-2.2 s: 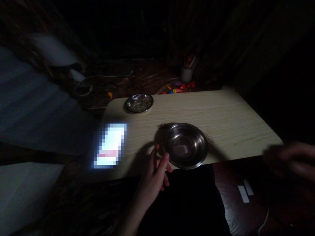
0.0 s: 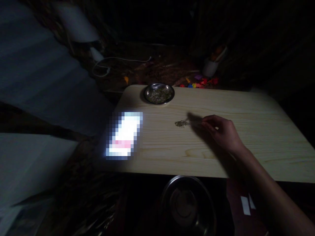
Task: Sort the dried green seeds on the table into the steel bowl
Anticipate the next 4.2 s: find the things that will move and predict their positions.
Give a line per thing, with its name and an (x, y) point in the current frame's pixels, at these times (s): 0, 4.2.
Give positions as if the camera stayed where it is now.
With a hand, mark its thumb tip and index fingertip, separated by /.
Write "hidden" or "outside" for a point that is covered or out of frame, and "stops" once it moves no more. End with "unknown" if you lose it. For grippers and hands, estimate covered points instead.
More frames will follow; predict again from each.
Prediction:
small clear plastic scoop: (191, 123) (186, 127)
right hand: (203, 123)/(202, 122) (194, 127)/(193, 128)

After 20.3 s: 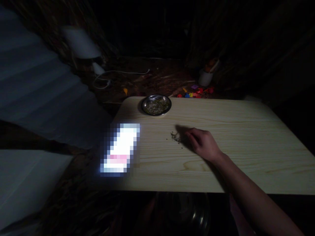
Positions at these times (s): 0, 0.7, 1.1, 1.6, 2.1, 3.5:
small clear plastic scoop: (181, 136) (181, 136) (180, 137) (180, 138) (180, 137) (173, 135)
right hand: (188, 136)/(185, 136) (189, 135)/(186, 136) (188, 137)/(184, 137) (188, 137)/(185, 138) (188, 136)/(185, 138) (182, 137)/(178, 138)

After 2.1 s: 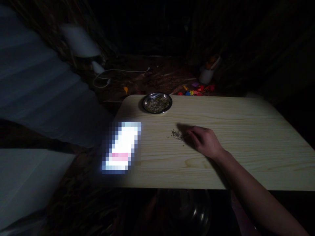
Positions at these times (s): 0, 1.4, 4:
small clear plastic scoop: (181, 134) (174, 133) (185, 137)
right hand: (189, 134)/(186, 135) (183, 135)/(179, 136) (194, 139)/(191, 139)

